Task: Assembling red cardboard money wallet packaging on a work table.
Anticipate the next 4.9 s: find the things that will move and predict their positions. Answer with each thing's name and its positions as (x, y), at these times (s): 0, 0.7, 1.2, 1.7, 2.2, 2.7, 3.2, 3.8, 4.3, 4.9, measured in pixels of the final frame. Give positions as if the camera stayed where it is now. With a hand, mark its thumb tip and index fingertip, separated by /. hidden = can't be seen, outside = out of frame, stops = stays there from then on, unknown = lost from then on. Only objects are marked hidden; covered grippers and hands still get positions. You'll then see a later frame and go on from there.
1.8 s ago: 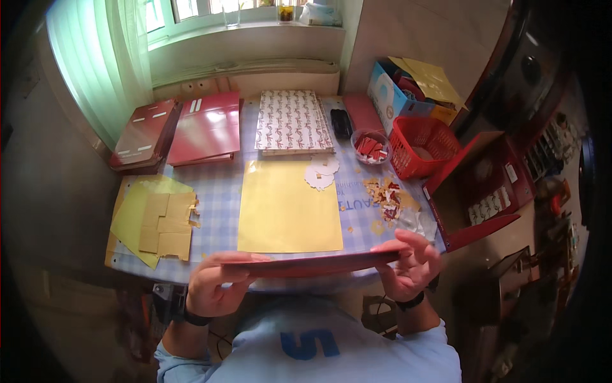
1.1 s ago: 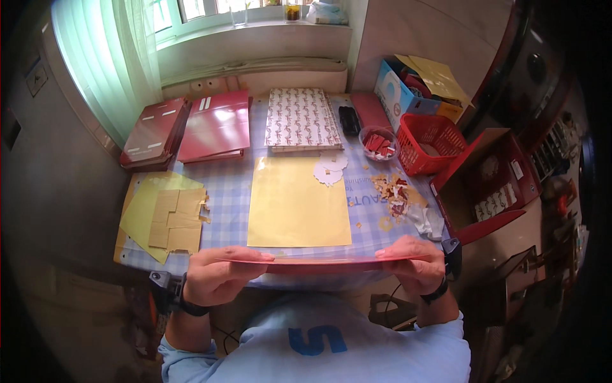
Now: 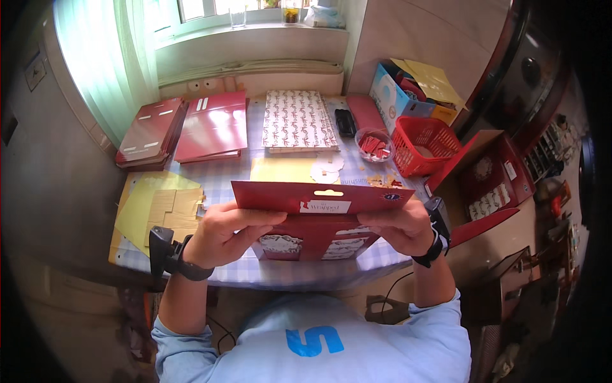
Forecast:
assembled red money wallet package: (318, 226) (312, 275) (312, 281) (313, 256) (534, 123) (509, 164) (483, 188) stops
left hand: (269, 227)/(282, 216) (282, 245)/(292, 239) (280, 254)/(291, 246) (265, 228)/(273, 221) (255, 224)/(231, 161) (236, 226)/(224, 183) (224, 240)/(221, 212) (149, 210)/(139, 202) (169, 150)/(151, 152) (160, 149)/(148, 153)
right hand: (369, 226)/(359, 219) (336, 242)/(335, 234) (320, 250)/(323, 247) (387, 245)/(379, 226) (565, 166)/(570, 151) (531, 166)/(545, 147) (528, 176)/(545, 162) (332, 215)/(333, 202) (325, 218)/(325, 210) (322, 220)/(323, 214)

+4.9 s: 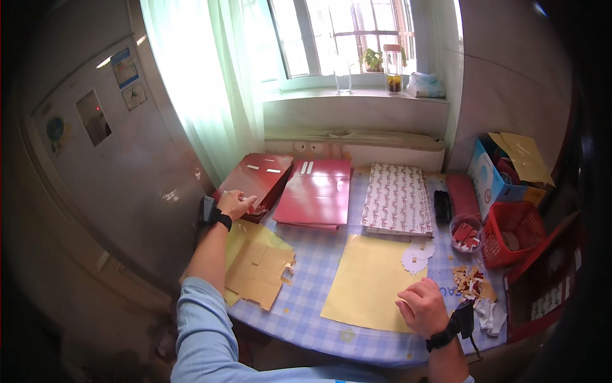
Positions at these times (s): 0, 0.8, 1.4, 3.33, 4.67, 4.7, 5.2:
red die-cut cardboard packaging blank: (256, 178) (253, 179) (374, 283) (378, 270) (367, 302) stops
left hand: (258, 201)/(246, 200) (264, 189)/(258, 195) (320, 311)/(329, 310) (332, 272)/(338, 260) (350, 276)/(343, 268) (350, 276)/(343, 268) (349, 287)/(361, 277)
right hand: (399, 304)/(401, 299) (398, 305)/(399, 300) (436, 273)/(419, 267) (462, 268)/(456, 265) (393, 304)/(400, 268) (392, 304)/(400, 267) (389, 298)/(392, 284)

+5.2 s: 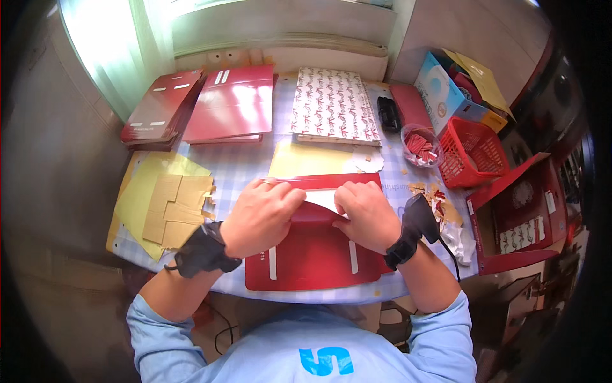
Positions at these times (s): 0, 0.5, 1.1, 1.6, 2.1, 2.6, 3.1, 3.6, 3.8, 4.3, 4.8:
left hand: (287, 214)/(299, 199) (286, 254)/(291, 236) (299, 231)/(287, 227) (286, 233)/(270, 222) (298, 228)/(294, 214) (278, 251)/(289, 233) (269, 251)/(288, 229) (287, 292)/(294, 251) (284, 287)/(296, 247) (270, 266)/(292, 253) (277, 272)/(291, 260)
right hand: (339, 223)/(340, 205) (332, 253)/(324, 233) (325, 236)/(333, 225) (335, 232)/(347, 220) (335, 227)/(336, 211) (334, 248)/(326, 229) (336, 245)/(326, 229) (331, 217)/(341, 190) (349, 253)/(352, 215) (343, 275)/(337, 237) (341, 273)/(336, 236)

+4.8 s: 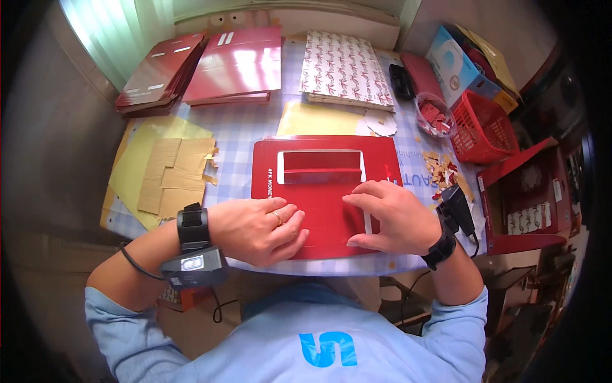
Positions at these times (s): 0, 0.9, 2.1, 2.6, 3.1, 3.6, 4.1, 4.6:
left hand: (284, 240)/(301, 227) (321, 200)/(294, 181) (293, 182)/(305, 174) (292, 214)/(303, 191) (311, 204)/(312, 196) (300, 195)/(269, 190) (299, 196)/(263, 188) (299, 187)/(272, 174)
right hand: (354, 242)/(349, 202) (332, 200)/(347, 183) (350, 189)/(349, 187) (343, 217)/(333, 193) (335, 203)/(334, 195) (331, 194)/(351, 185) (350, 190)/(367, 187) (357, 196)/(362, 184)

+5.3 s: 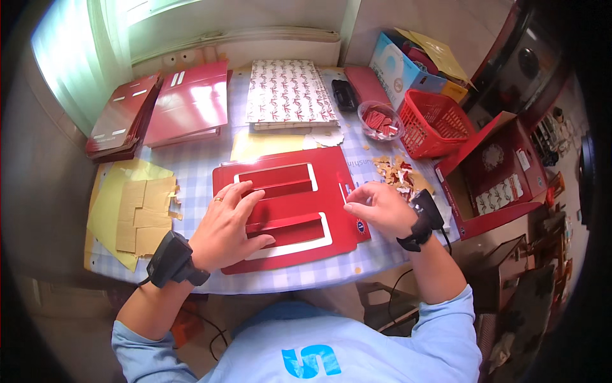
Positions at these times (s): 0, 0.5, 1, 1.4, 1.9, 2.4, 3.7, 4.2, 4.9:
right hand: (348, 209)/(349, 203) (339, 207)/(342, 199) (343, 220)/(332, 207) (337, 239)/(329, 208) (337, 258)/(344, 209) (335, 261)/(342, 212) (319, 254)/(317, 245) (316, 248)/(314, 242) (303, 284)/(293, 259)

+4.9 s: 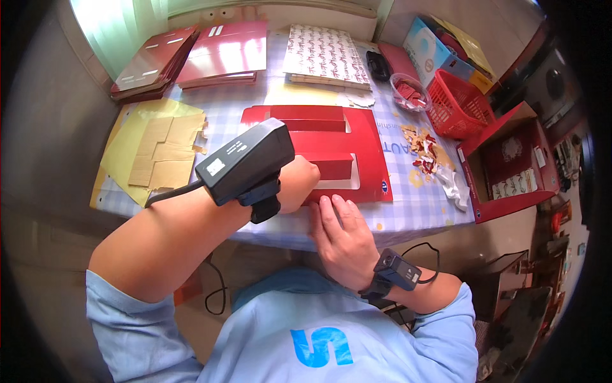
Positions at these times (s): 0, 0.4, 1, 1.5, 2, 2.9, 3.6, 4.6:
red die-cut cardboard packaging blank: (314, 148) (313, 147) (310, 147) (310, 146) (315, 161) (306, 157) (320, 149) (329, 161)
left hand: (288, 196)/(294, 190) (292, 243)/(310, 211) (274, 239)/(271, 202) (273, 237)/(269, 202) (195, 189)/(180, 150) (272, 194)/(285, 181) (304, 214)/(316, 187) (328, 230)/(347, 205)
right hand: (322, 237)/(317, 208) (307, 236)/(312, 201) (334, 245)/(351, 200) (342, 226)/(356, 202) (360, 207)/(359, 197) (405, 153)/(415, 121) (381, 207)/(394, 169) (368, 230)/(359, 210)

